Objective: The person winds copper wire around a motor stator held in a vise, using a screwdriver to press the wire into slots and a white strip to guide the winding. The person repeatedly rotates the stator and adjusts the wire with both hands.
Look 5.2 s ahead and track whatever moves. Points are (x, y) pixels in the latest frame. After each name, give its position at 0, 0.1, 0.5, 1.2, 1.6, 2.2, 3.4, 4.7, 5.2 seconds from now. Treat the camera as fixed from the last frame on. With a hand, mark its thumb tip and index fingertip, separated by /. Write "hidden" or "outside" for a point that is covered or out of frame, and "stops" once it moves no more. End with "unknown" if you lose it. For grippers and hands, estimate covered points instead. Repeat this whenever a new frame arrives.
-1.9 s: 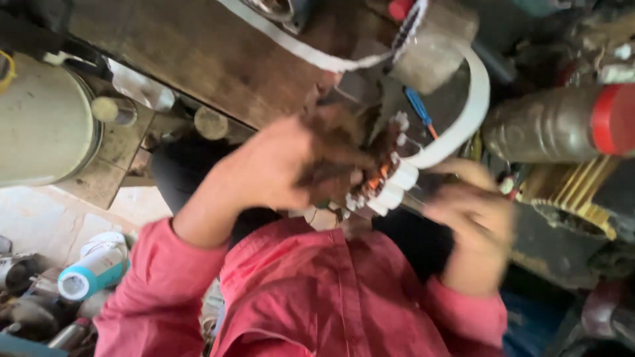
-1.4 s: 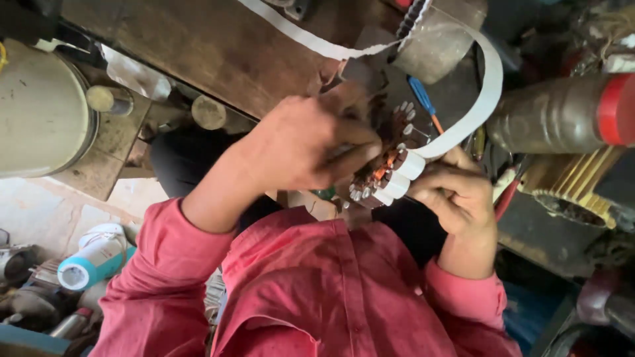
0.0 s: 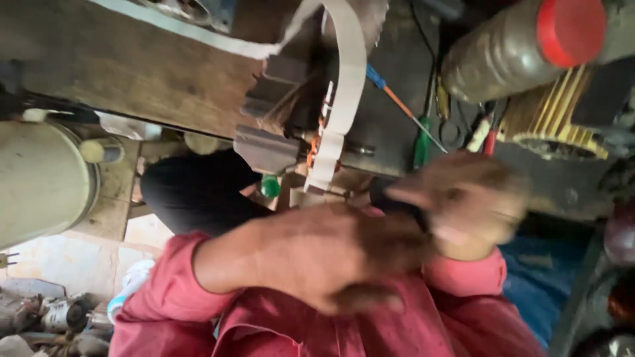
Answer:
thin copper wire: (342, 196) (343, 196) (344, 195) hidden hidden hidden (346, 190) (383, 176) (354, 186)
left hand: (397, 293)/(420, 246) (348, 247)/(362, 225) (373, 271)/(395, 247) (308, 216)/(318, 200) (376, 279)/(407, 230) (350, 290)/(378, 253) (305, 212)/(309, 201) (290, 151)/(296, 121) (270, 166)/(271, 152)
right hand: (432, 225)/(425, 220) (392, 210)/(386, 206) (438, 225)/(438, 235) (384, 199)/(378, 198) (429, 203)/(417, 214) (419, 232)/(407, 239) (381, 189)/(372, 195) (483, 198)/(471, 215) (417, 190)/(401, 186)

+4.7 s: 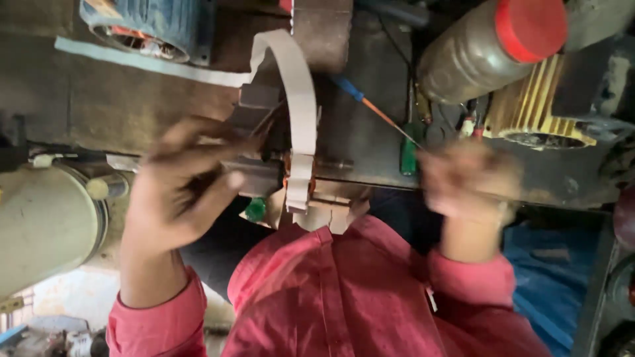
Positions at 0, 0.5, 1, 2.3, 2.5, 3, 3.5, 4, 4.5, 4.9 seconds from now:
thin copper wire: (367, 186) (336, 201) (328, 202) hidden hidden hidden hidden (403, 230) (386, 216) (375, 207)
left hand: (264, 176)/(267, 146) (254, 190)/(253, 175) (265, 181)/(263, 170) (338, 274)/(360, 213) (305, 254)/(317, 233) (360, 301)/(388, 257) (377, 311)/(410, 256) (352, 269)/(378, 225) (331, 244)/(341, 209) (269, 171)/(273, 167)
right hand: (467, 199)/(459, 216) (398, 198)/(383, 195) (391, 200)/(381, 195) (470, 250)/(454, 248) (379, 203)/(385, 194) (427, 218)/(417, 211) (448, 227)/(430, 225) (444, 226)/(420, 225) (407, 204)/(414, 200) (388, 197)/(385, 195)

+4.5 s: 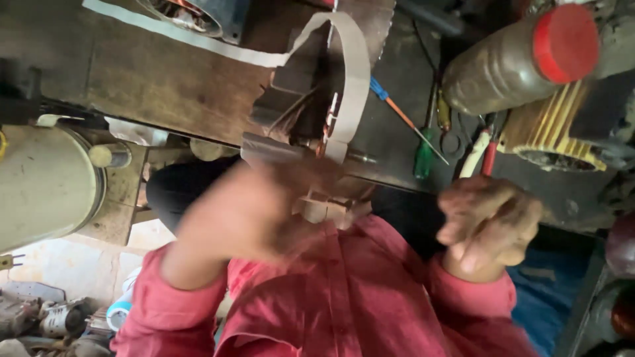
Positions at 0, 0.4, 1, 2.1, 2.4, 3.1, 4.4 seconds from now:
thin copper wire: (406, 214) (394, 204) (377, 190) hidden hidden hidden (335, 163)
left hand: (354, 233)/(369, 201) (295, 157)/(298, 153) (289, 159)/(299, 137) (295, 167)/(298, 150) (390, 303)/(409, 270) (351, 254)/(361, 242) (279, 182)/(266, 128)
right hand: (427, 205)/(433, 202) (403, 198)/(400, 195) (435, 214)/(425, 214) (411, 200)/(402, 199) (438, 229)/(425, 224) (400, 204)/(394, 207) (412, 138)/(423, 120)

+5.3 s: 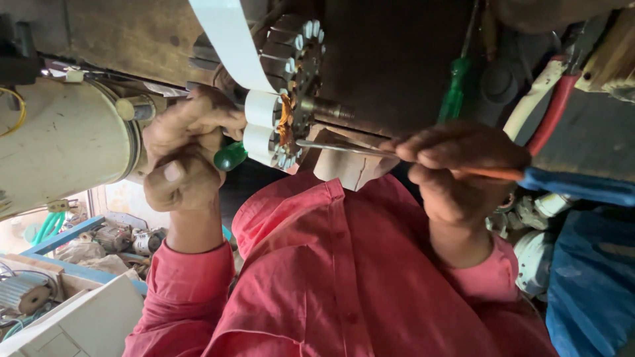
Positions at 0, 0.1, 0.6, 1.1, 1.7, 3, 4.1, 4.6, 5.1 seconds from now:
long white insulating strip: (220, 18) (220, 18) (220, 18) (220, 18) (220, 18) (220, 18) outside outside outside
blue-handled screwdriver with orange shaft: (491, 174) (478, 160) (461, 141) (447, 159) (438, 148) (557, 176) (482, 127) (462, 124) (437, 120)
left hand: (177, 170)/(200, 104) (178, 171)/(205, 105) (190, 176)/(216, 113) (200, 179)/(227, 126) (201, 175)/(224, 128) (297, 163)/(212, 68) (251, 111)/(240, 110) (240, 122)/(236, 122) (242, 120)/(236, 122)
right hand: (432, 171)/(438, 152) (410, 161)/(420, 140) (396, 142)/(407, 121) (376, 147)/(386, 129) (361, 148)/(366, 133) (525, 160)/(568, 154) (383, 138)/(408, 123) (360, 155)/(390, 135) (337, 140)/(366, 140)

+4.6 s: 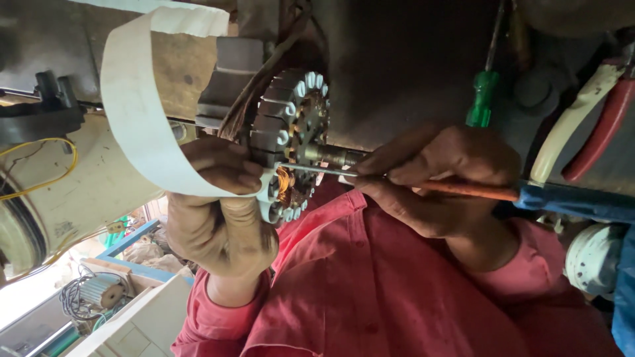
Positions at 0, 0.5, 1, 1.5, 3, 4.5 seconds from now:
long white insulating strip: (127, 48) (124, 45) (129, 39) (132, 36) outside outside
blue-handled screwdriver with orange shaft: (471, 188) (446, 179) (444, 190) (412, 225) hidden (499, 167)
left hand: (246, 185)/(245, 177) (246, 185)/(244, 179) (247, 188)/(238, 174) (248, 185)/(242, 177) (328, 162)/(268, 129) (331, 184)/(270, 167)
right hand: (373, 192)/(403, 172) (349, 177)/(379, 176) (319, 182)/(362, 181) (296, 194)/(324, 196) (408, 113)/(431, 110) (457, 137)/(455, 139)

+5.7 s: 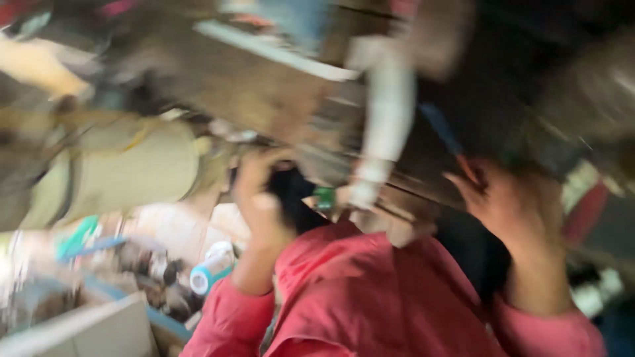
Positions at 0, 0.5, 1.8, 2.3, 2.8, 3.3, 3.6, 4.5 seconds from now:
round slotted motor stator: (371, 169) (371, 169) (372, 163) (361, 172) (360, 170) (361, 181) (375, 176) (370, 177)
long white insulating strip: (385, 50) (385, 50) (385, 50) (385, 50) (385, 50) (345, 73) (356, 77) (346, 75)
blue-handled screwdriver with orange shaft: (458, 159) hidden (398, 92) stops
green-handled screwdriver: (323, 198) (323, 198) (301, 161) (303, 164) (271, 150) (287, 161) (279, 160) (284, 174)
left hand: (272, 198)/(291, 157) (350, 205)/(333, 174) (333, 170)/(311, 121) (335, 162)/(320, 135) (302, 147)/(314, 135) (293, 140)/(306, 136) (266, 141)/(280, 137) (299, 179)/(303, 159)
right hand: (451, 174)/(468, 164) (447, 117)/(452, 87) (403, 215)/(454, 99) (384, 213)/(422, 104) (381, 217)/(435, 102) (369, 216)/(410, 115) (373, 220)/(405, 126) (371, 217)/(408, 120)

